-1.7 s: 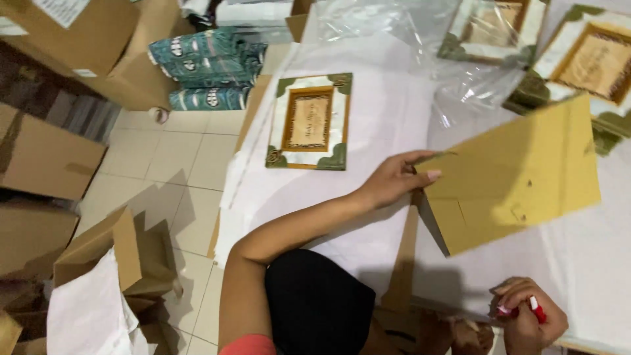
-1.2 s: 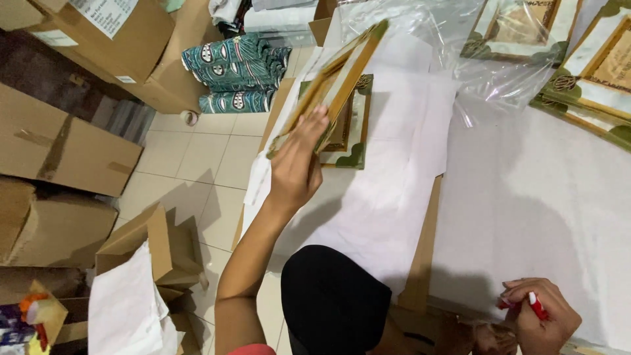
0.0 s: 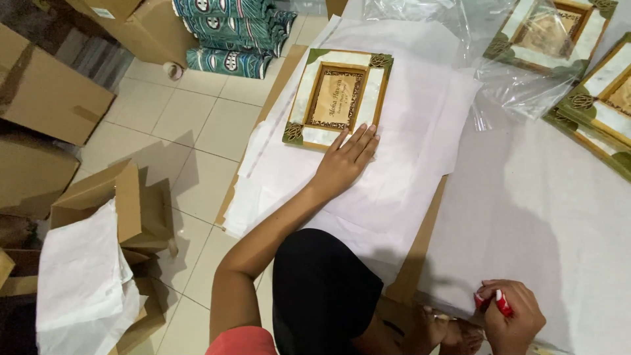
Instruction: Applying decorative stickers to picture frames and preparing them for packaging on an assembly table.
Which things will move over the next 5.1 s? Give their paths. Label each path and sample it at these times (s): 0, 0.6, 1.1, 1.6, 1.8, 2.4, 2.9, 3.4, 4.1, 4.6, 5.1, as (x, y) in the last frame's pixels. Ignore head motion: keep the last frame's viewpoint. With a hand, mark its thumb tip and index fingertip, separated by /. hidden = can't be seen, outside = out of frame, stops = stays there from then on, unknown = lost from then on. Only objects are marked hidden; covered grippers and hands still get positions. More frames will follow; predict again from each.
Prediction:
white picture frame with green corners: (613, 94) (613, 94) (627, 91) outside outside (496, 206) (494, 207) (503, 206) (512, 208) (513, 209) (519, 214)
red floral cloth: (497, 302) (525, 288) (522, 288) (513, 287) (517, 289) (540, 302) (623, 255) (603, 254) (542, 243) (475, 273) outside
left hand: (373, 154)/(378, 137) (548, 165)/(549, 154) (569, 114)/(544, 108) (599, 102)/(559, 98) (616, 83)/(589, 83) (462, 162)/(461, 158) (462, 202)/(468, 158) (472, 235)/(478, 154) (479, 235)/(481, 162) (472, 228)/(480, 167) (482, 221)/(492, 181)
right hand: (496, 304)/(481, 297) (517, 286)/(504, 291) (523, 290)/(511, 290) (515, 291)/(505, 290) (519, 295)/(509, 292) (534, 286)/(518, 285) (590, 252)/outside (542, 250)/(607, 239) (484, 259)/(517, 233) (469, 278)/(479, 265) outside

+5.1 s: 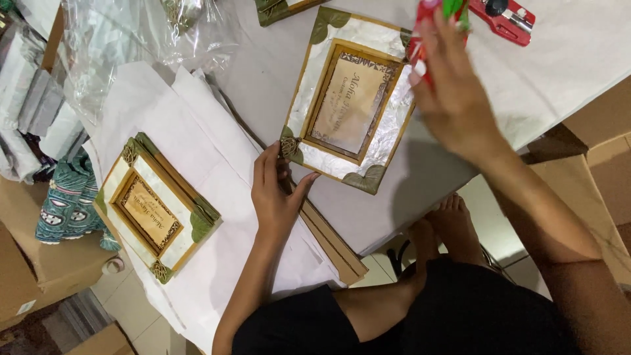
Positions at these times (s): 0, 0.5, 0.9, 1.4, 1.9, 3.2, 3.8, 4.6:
red floral cloth: (434, 30) (418, 41) (397, 88) (355, 167) (390, 119) (369, 141) (372, 176) (384, 81)
left hand: (315, 174)/(279, 143) (312, 173)/(275, 143) (313, 173)/(276, 146) (313, 172)/(278, 145) (311, 172)/(281, 146) (312, 173)/(283, 144) (311, 171)/(284, 142) (307, 172)/(291, 150)
right hand: (411, 72)/(426, 17) (385, 95)/(401, 41) (370, 159)/(371, 111) (365, 208)/(347, 189) (440, 134)/(396, 130) (367, 191)/(349, 160) (407, 162)/(397, 156) (369, 119)/(374, 66)

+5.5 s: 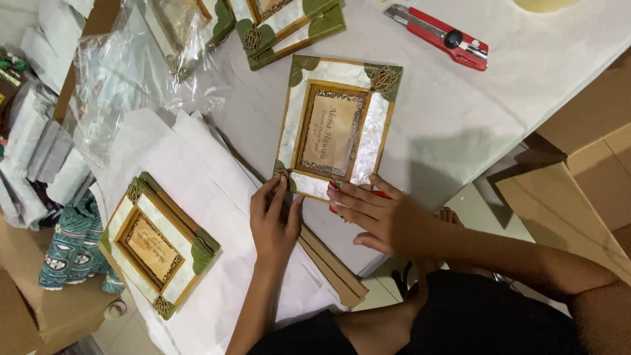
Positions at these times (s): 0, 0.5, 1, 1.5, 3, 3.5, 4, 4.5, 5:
white picture frame with green corners: (335, 131) (331, 133) (335, 131) (334, 129) (330, 136) (332, 132) (327, 130) (312, 134) (317, 148)
red floral cloth: (347, 197) (356, 100) (348, 142) (335, 182) (333, 150) (328, 185) (346, 187) (364, 163) (370, 147)
left hand: (299, 197)/(284, 176) (297, 197)/(282, 178) (297, 196)/(281, 179) (297, 197)/(283, 177) (305, 201)/(269, 170) (283, 189)/(259, 167) (289, 201)/(278, 177) (305, 207)/(286, 186) (265, 191)/(268, 168)
right hand: (349, 242)/(333, 208) (363, 125)/(368, 75) (354, 189)/(353, 134) (349, 219)/(336, 185) (344, 226)/(332, 160) (354, 216)/(330, 198) (368, 219)/(347, 205) (378, 192)/(360, 168) (401, 168)/(369, 152)

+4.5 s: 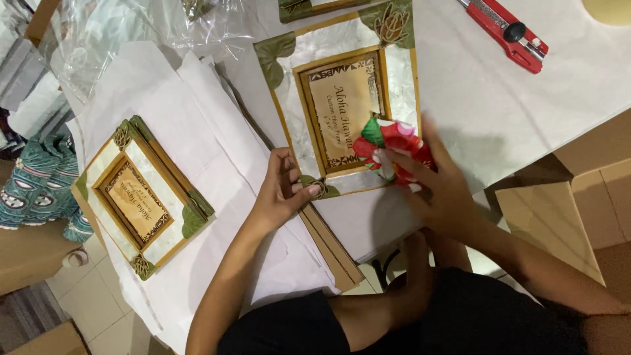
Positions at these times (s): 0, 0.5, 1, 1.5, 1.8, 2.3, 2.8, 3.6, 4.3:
white picture frame with green corners: (343, 106) (345, 123) (344, 121) (349, 121) (349, 127) (355, 123) (355, 109) (356, 112) (357, 113)
red floral cloth: (392, 148) (404, 132) (406, 120) (414, 115) (412, 116) (412, 105) (397, 65) (388, 117) (361, 155)
left hand: (321, 185)/(303, 159) (280, 161)/(283, 136) (266, 159)/(279, 143) (269, 162)/(273, 143) (271, 168)/(279, 148) (286, 167)/(285, 159) (289, 158)/(289, 141) (284, 153)/(285, 138) (284, 152)/(284, 138)
right hand: (401, 182)/(388, 153) (432, 161)/(403, 138) (430, 137)/(406, 124) (452, 122)/(421, 119) (448, 120)/(415, 122) (446, 96)/(421, 104) (433, 55)/(409, 58) (382, 165)/(396, 122) (370, 180)/(365, 155)

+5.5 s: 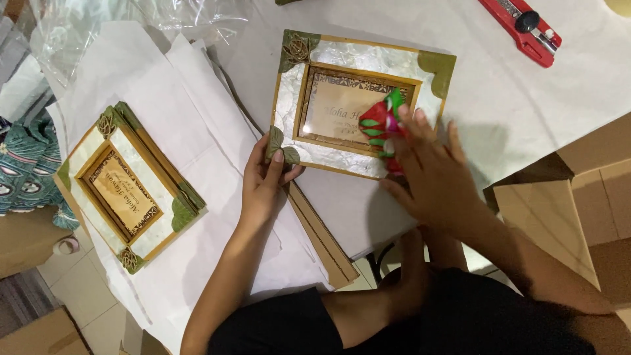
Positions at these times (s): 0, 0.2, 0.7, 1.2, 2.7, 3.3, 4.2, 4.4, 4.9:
white picture frame with green corners: (359, 108) (359, 109) (363, 111) (369, 106) (378, 106) (382, 103) (382, 103) (382, 103) (389, 102)
red floral cloth: (385, 126) (377, 128) (392, 115) (411, 56) (460, 35) (436, 89) (454, 61) (442, 50) (446, 102)
left hand: (280, 152)/(281, 131) (280, 152)/(283, 130) (285, 152)/(281, 132) (312, 162)/(306, 158) (340, 179)/(289, 114) (341, 171)/(295, 114) (344, 172)/(300, 117) stops
right hand: (381, 180)/(392, 132) (376, 179)/(379, 139) (403, 135)/(401, 99) (425, 89)/(424, 33) (468, 65)/(466, 15) (432, 143)/(438, 95) (461, 84)/(465, 26) (439, 90)/(446, 36) (441, 147)/(450, 97)

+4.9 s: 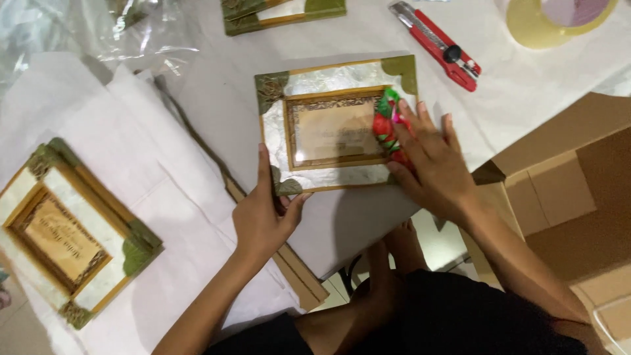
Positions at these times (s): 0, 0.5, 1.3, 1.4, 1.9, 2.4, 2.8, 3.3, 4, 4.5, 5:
red floral cloth: (390, 124) (393, 149) (418, 134) (416, 134) (392, 147) (359, 158) (335, 164) (425, 118) (377, 153) (342, 164) (377, 139)
left hand: (307, 194)/(259, 148) (310, 198)/(260, 149) (315, 202)/(272, 157) (316, 201)/(271, 156) (316, 202)/(270, 157) (316, 200)/(271, 156) (317, 201)/(273, 157) (317, 200)/(277, 163) stops
right hand: (391, 165)/(394, 119) (397, 183)/(394, 157) (414, 164)/(418, 135) (402, 172)/(414, 137) (381, 186)/(376, 162) (334, 210)/(331, 171) (332, 220)/(317, 191) (396, 186)/(412, 133) (341, 213)/(344, 172) (334, 219)/(323, 191) (372, 176)/(390, 135)

